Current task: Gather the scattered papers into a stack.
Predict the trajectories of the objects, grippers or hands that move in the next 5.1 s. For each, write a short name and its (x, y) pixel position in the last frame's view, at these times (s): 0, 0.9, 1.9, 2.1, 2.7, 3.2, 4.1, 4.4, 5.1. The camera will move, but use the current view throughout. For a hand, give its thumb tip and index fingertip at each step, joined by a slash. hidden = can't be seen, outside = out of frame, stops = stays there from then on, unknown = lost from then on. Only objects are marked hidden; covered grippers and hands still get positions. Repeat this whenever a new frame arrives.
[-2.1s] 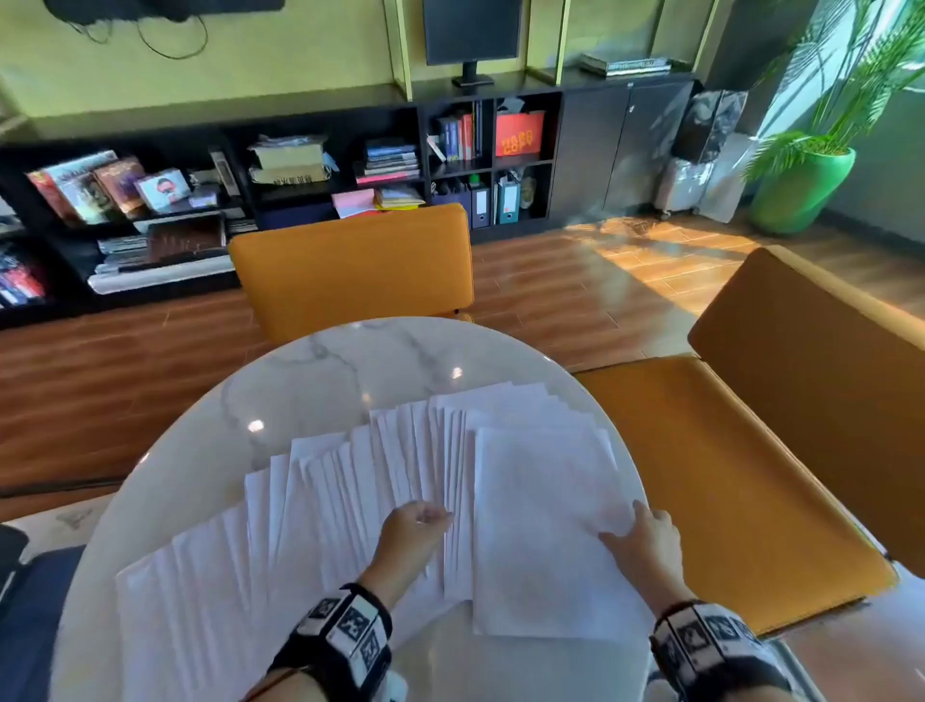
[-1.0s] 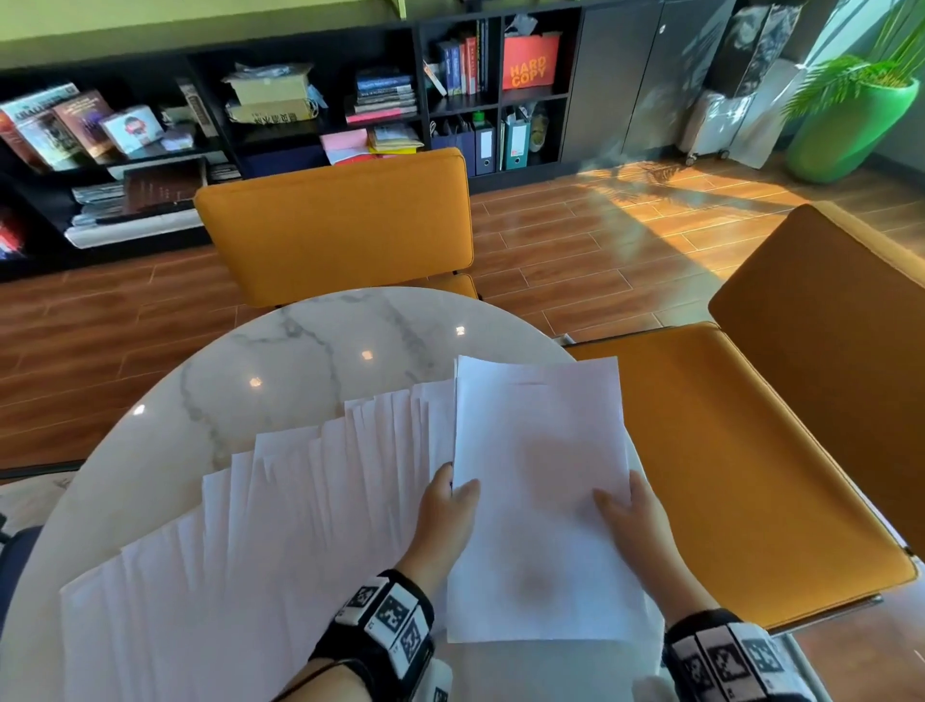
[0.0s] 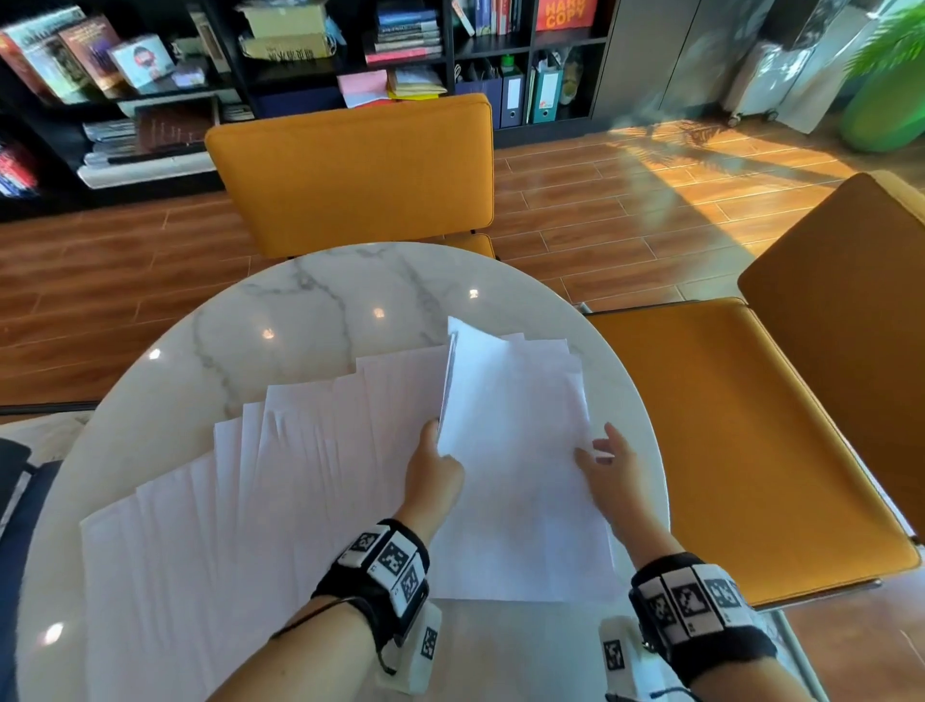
stack of white papers: (517, 470) (511, 473) (496, 469) (502, 483) (477, 482) (447, 490) (457, 513) (453, 522) (430, 528)
left hand: (448, 460)/(454, 423) (394, 458)/(375, 446) (429, 445)/(427, 419) (395, 455)/(383, 431) (355, 467)/(343, 447) (377, 456)/(364, 431) (377, 490)/(364, 496) (350, 489)/(340, 501) (322, 501)/(326, 478)
right hand: (578, 446)/(608, 424) (571, 440)/(589, 414) (550, 441)/(562, 428) (554, 442)/(562, 428) (523, 449)/(556, 410) (496, 450)/(511, 428) (509, 459)/(513, 448) (506, 462)/(514, 443) (488, 470)/(499, 432)

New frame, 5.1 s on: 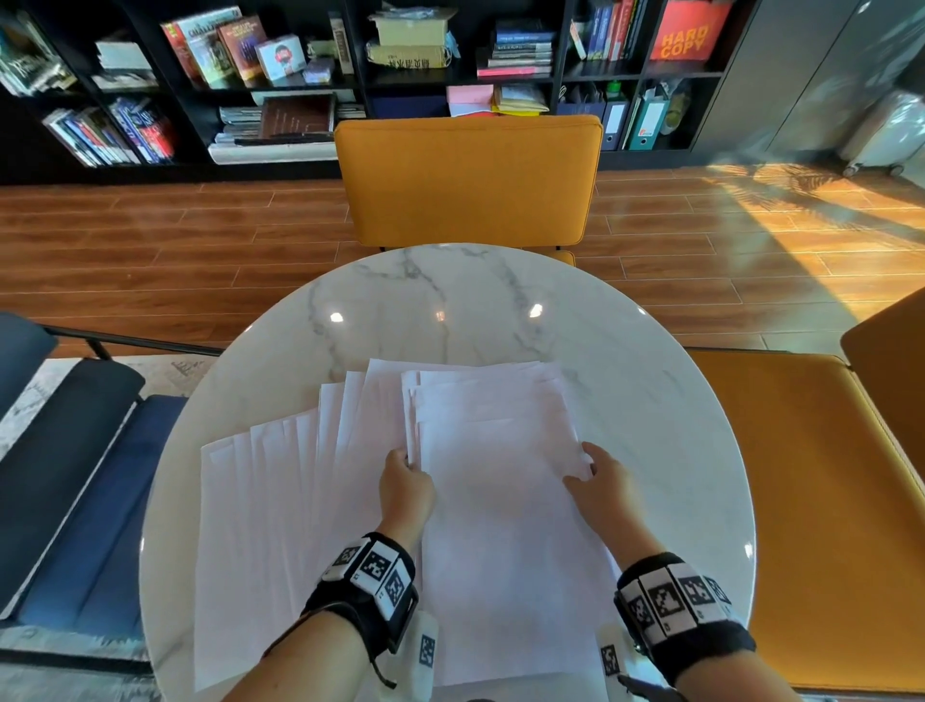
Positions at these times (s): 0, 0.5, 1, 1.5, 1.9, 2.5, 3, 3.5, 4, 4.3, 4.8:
stack of white papers: (506, 521) (510, 502) (512, 512) (492, 504) (491, 483) (488, 495) (457, 487) (452, 489) (474, 494) (476, 508) (446, 498)
left hand: (412, 473)/(414, 453) (431, 455)/(428, 432) (405, 473)/(380, 458) (413, 464)/(407, 457) (426, 466)/(427, 443) (363, 467)/(336, 450) (358, 473)/(367, 466) (392, 474)/(392, 454) (402, 471)/(401, 465) (333, 490)/(317, 486) (359, 486)/(346, 499)
right hand: (569, 478)/(582, 444) (567, 468)/(594, 439) (557, 467)/(559, 462) (547, 471)/(544, 444) (548, 457)/(561, 438) (545, 471)/(555, 453) (511, 464)/(527, 433) (506, 474)/(514, 427) (527, 479)/(534, 452) (528, 491)/(534, 464) (500, 471)/(512, 446)

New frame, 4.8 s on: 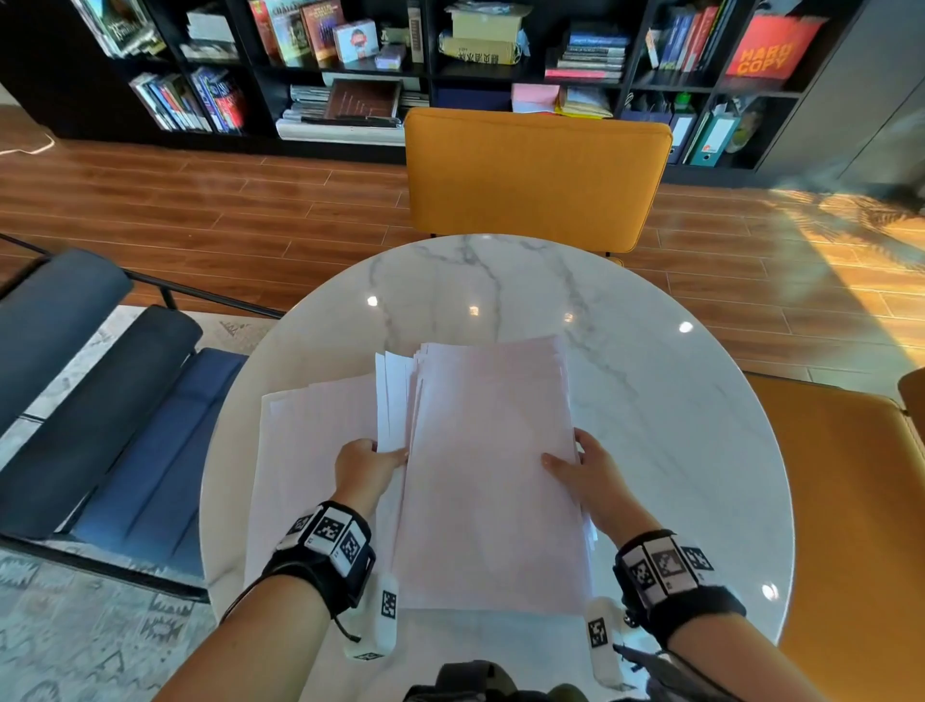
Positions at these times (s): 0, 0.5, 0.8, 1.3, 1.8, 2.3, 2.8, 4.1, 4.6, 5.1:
stack of white papers: (488, 475) (476, 469) (478, 464) (473, 496) (444, 494) (449, 490) (448, 500) (411, 471) (418, 504) (413, 507)
left hand: (407, 451)/(394, 461) (421, 448)/(419, 431) (420, 441)/(417, 430) (364, 463)/(333, 452) (374, 455)/(367, 434) (371, 453)/(375, 453) (334, 467)/(323, 459) (342, 450)/(345, 426) (342, 472)/(333, 476) (326, 453)/(311, 439)
right hand: (545, 456)/(556, 435) (516, 462)/(535, 449) (529, 456)/(538, 436) (525, 474)/(537, 444) (500, 469)/(513, 435) (507, 467)/(506, 449) (509, 476)/(520, 444) (466, 459)/(466, 437) (472, 473)/(471, 452) (459, 481)/(483, 454)

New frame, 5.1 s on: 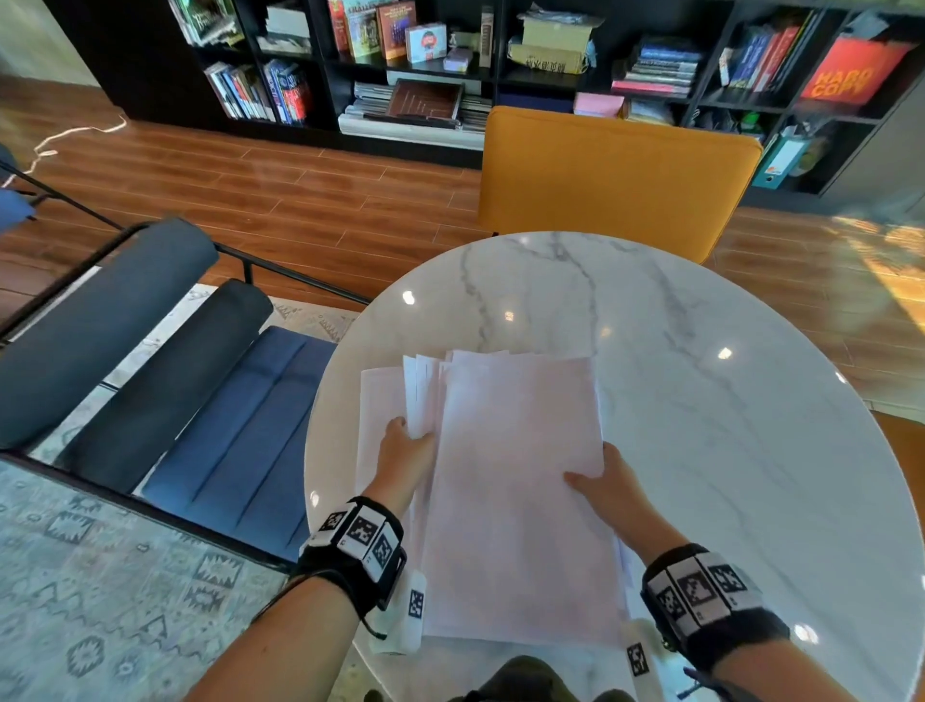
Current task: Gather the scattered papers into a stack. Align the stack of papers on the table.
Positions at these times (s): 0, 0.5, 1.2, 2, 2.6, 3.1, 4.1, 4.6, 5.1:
stack of white papers: (517, 495) (507, 485) (468, 507) (456, 513) (508, 474) (733, 337) (694, 438) (681, 417) (697, 404)
left hand: (436, 432)/(412, 418) (457, 429)/(450, 416) (393, 457)/(380, 468) (364, 469)/(376, 470) (441, 439)/(441, 407) (609, 378)/(599, 356) (598, 360)/(572, 329) (591, 359)/(563, 311) (604, 337)/(584, 311)
right hand: (567, 473)/(586, 450) (548, 460)/(570, 427) (529, 469)/(549, 437) (551, 497)/(546, 462) (586, 480)/(605, 451) (798, 423)/(816, 403) (787, 431)/(788, 395) (749, 415)/(759, 387) (768, 394)/(785, 370)

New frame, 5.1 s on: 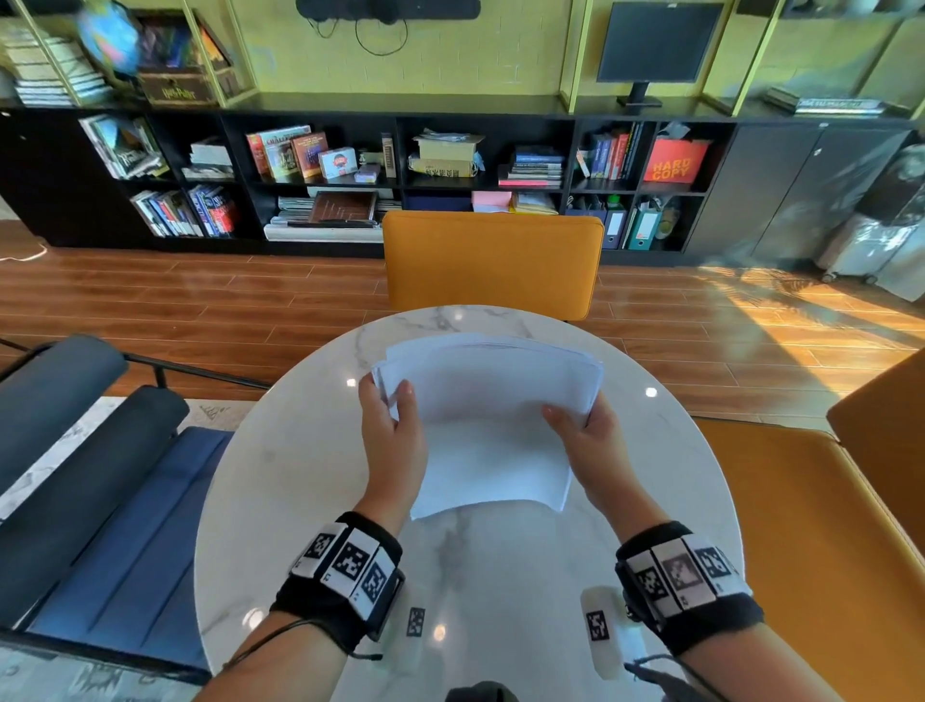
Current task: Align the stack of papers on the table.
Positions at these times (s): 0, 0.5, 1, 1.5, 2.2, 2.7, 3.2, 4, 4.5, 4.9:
stack of white papers: (488, 423) (494, 427) (493, 426) (493, 429) (480, 443) (493, 452) (497, 461) (495, 448) (499, 443) (497, 439)
left hand: (404, 381)/(393, 364) (415, 343)/(403, 360) (407, 346)/(403, 368) (419, 398)/(410, 379) (413, 422)/(414, 404) (403, 394)/(366, 356) (411, 435)/(389, 414) (418, 399)/(412, 377) (472, 387)/(442, 372) (424, 392)/(396, 374)
right hand: (545, 408)/(549, 387) (555, 379)/(564, 354) (578, 353)/(560, 361) (544, 412)/(547, 399) (550, 437)/(599, 391) (569, 416)/(566, 412) (574, 464)/(578, 429) (584, 448)/(619, 420) (543, 392)/(543, 388) (563, 415)/(559, 398)

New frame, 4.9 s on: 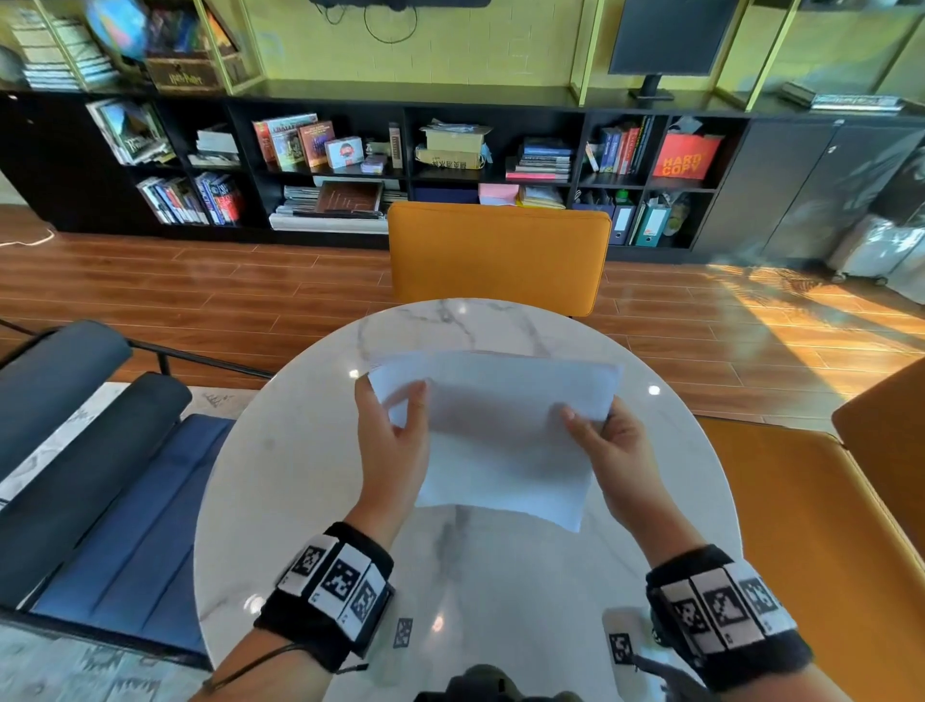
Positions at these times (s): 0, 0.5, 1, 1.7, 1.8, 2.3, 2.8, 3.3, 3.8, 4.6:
stack of white papers: (497, 434) (504, 444) (502, 441) (511, 457) (504, 459) (497, 421) (498, 439) (500, 455) (508, 422) (513, 429)
left hand: (425, 385)/(396, 367) (426, 429)/(423, 415) (426, 430)/(433, 426) (457, 392)/(432, 369) (415, 391)/(357, 353) (414, 414)/(400, 405) (423, 443)/(414, 425) (409, 436)/(404, 424) (488, 371)/(508, 372) (435, 413)/(433, 402)
right hand: (564, 412)/(560, 395) (555, 458)/(556, 442) (555, 467)/(561, 459) (557, 401)/(554, 397) (573, 402)/(569, 395) (568, 423)/(563, 412) (555, 456)/(555, 453) (560, 466)/(562, 467) (537, 396)/(547, 349) (564, 431)/(567, 413)

